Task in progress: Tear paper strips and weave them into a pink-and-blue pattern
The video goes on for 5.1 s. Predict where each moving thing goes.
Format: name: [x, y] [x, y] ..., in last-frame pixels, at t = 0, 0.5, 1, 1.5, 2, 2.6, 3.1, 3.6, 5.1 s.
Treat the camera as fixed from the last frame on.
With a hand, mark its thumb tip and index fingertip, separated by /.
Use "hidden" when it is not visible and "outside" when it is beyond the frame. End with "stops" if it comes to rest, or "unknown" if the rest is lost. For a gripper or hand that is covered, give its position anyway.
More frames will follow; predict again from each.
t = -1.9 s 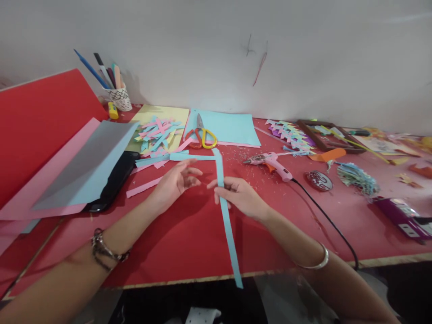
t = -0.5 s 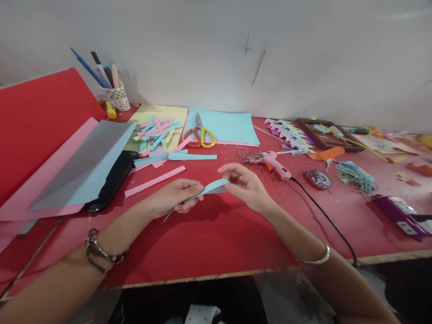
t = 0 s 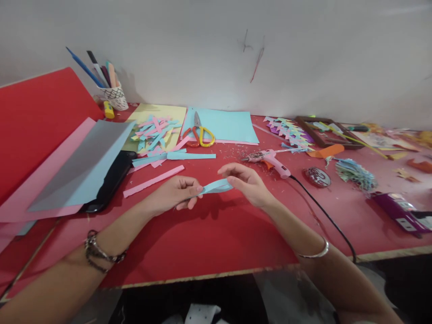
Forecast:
left hand: [207, 188]/[198, 199] [201, 180]/[191, 190] [205, 186]/[198, 197] [204, 182]/[200, 187] [204, 184]/[205, 189] [206, 188]/[204, 190] [209, 190]/[208, 184] [210, 188]/[208, 192] [204, 179]/[205, 183]
right hand: [226, 177]/[220, 175] [229, 176]/[231, 189] [216, 187]/[216, 181] [211, 187]/[213, 196] [217, 194]/[208, 191] [206, 199]/[210, 192] [207, 197]/[209, 189] [207, 199]/[211, 191] [213, 190]/[220, 203]

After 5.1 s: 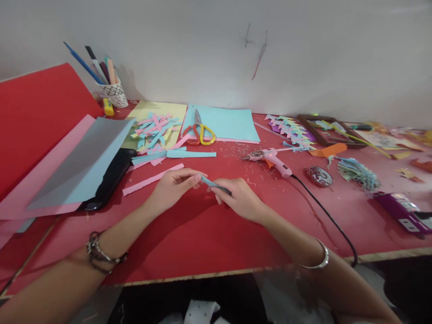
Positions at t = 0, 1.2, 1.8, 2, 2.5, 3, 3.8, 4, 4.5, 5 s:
light blue paper strip: [210, 184] [204, 172] [202, 162] [207, 160] [208, 160] [206, 164] [201, 186] [160, 192] [148, 181] [163, 183]
pink paper strip: [152, 179] [152, 179] [152, 179] [152, 179] [152, 179] [152, 179] [152, 179] [152, 179] [152, 179] [194, 131]
left hand: [203, 178]/[204, 181] [180, 160]/[182, 166] [172, 154]/[174, 163] [174, 156]/[178, 163] [176, 157]/[178, 165] [175, 156]/[177, 162] [196, 191]/[194, 211] [163, 169]/[177, 199] [157, 148]/[163, 171] [175, 154]/[181, 158]
right hand: [212, 188]/[220, 202] [220, 189]/[211, 188] [228, 166]/[226, 178] [237, 159]/[236, 173] [242, 161]/[244, 181] [236, 169]/[238, 190] [203, 168]/[205, 187] [180, 171]/[173, 166] [177, 173]/[176, 175] [217, 151]/[215, 163]

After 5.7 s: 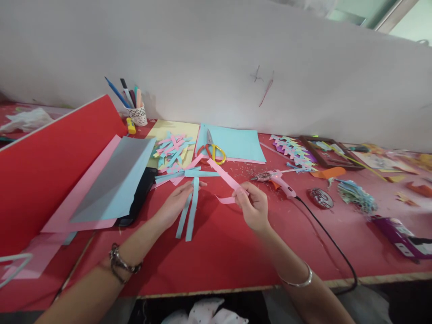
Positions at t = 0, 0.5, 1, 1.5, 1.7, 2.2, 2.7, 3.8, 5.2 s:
light blue paper strip: [191, 208] [201, 209] [204, 191] [204, 191] [207, 190] [204, 182] [216, 184] [217, 183] [207, 192]
pink paper strip: [229, 181] [232, 181] [232, 181] [226, 185] [226, 183] [236, 186] [241, 177] [233, 162] [241, 159]
left hand: [196, 185]/[203, 187] [194, 187]/[199, 184] [188, 181]/[191, 177] [185, 174]/[188, 174] [190, 182]/[189, 174] [192, 187]/[200, 183] [192, 193]/[205, 192] [194, 193]/[206, 190] [203, 199]/[201, 199]
right hand: [237, 190]/[234, 201] [237, 189]/[234, 199] [236, 188]/[233, 198] [231, 191]/[227, 201] [232, 190]/[227, 200] [233, 189]/[233, 184] [251, 158]/[239, 167] [233, 143]/[231, 155] [247, 130]/[241, 147]

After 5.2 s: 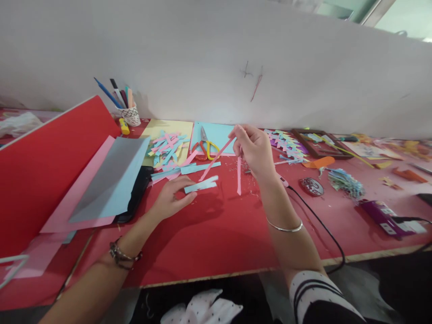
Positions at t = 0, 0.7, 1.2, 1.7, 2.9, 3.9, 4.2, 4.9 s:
light blue paper strip: [201, 185] [209, 184] [184, 176] [186, 174] [193, 169] [195, 172] [204, 183] [216, 190]
pink paper strip: [226, 148] [212, 158] [196, 165] [185, 181] [185, 184] [181, 204] [178, 211] [183, 215]
left hand: [198, 191]/[196, 193] [193, 187]/[193, 189] [186, 179]/[184, 174] [181, 179]/[183, 174] [191, 181]/[185, 162] [192, 178]/[193, 186] [196, 179]/[197, 194] [203, 189]/[202, 205]
right hand: [235, 123]/[231, 140] [212, 141]/[213, 155] [190, 159]/[192, 167] [187, 183]/[181, 166] [198, 172]/[201, 179] [200, 176]/[201, 184] [205, 187]/[201, 186] [203, 190]/[205, 197]

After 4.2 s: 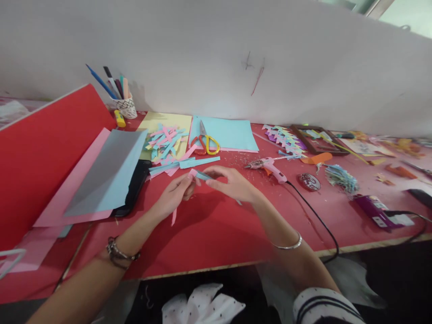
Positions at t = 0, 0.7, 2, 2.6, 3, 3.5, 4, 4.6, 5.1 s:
light blue paper strip: [204, 177] [216, 184] [221, 190] [212, 192] [219, 197] [224, 200] [222, 200] [218, 187] [212, 175]
pink paper strip: [178, 205] [182, 209] [192, 221] [196, 223] [194, 227] [193, 226] [191, 221] [177, 209] [174, 212]
pink paper strip: [189, 153] [189, 153] [189, 153] [187, 157] [187, 156] [207, 139] [235, 167] [240, 185] [236, 204]
left hand: [195, 173]/[197, 188] [203, 182]/[201, 199] [201, 187]/[199, 191] [200, 190]/[207, 191] [201, 191]/[208, 193] [199, 193]/[208, 193] [203, 190]/[202, 193] [198, 176]/[193, 184] [189, 171]/[183, 181]
right hand: [205, 181]/[200, 180] [203, 184]/[205, 191] [221, 164]/[215, 168] [198, 152]/[189, 151] [201, 148]/[195, 148] [220, 131]/[216, 126] [240, 150]/[232, 148] [243, 174]/[236, 176] [239, 171]/[233, 177]

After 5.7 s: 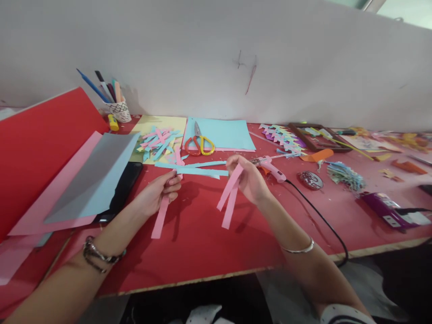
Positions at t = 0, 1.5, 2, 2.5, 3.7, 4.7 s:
light blue paper strip: [203, 172] [189, 193] [191, 193] [199, 181] [198, 192] [204, 199]
pink paper strip: [231, 192] [204, 228] [206, 212] [224, 165] [240, 183] [220, 172]
left hand: [177, 172]/[172, 179] [182, 171]/[188, 175] [179, 168]/[183, 169] [177, 167]/[182, 167] [177, 169]/[182, 174] [183, 173]/[189, 180]
right hand: [238, 160]/[229, 168] [194, 210]/[196, 214] [207, 199]/[209, 200] [238, 171]/[235, 174] [252, 173]/[242, 173] [224, 176]/[213, 172]

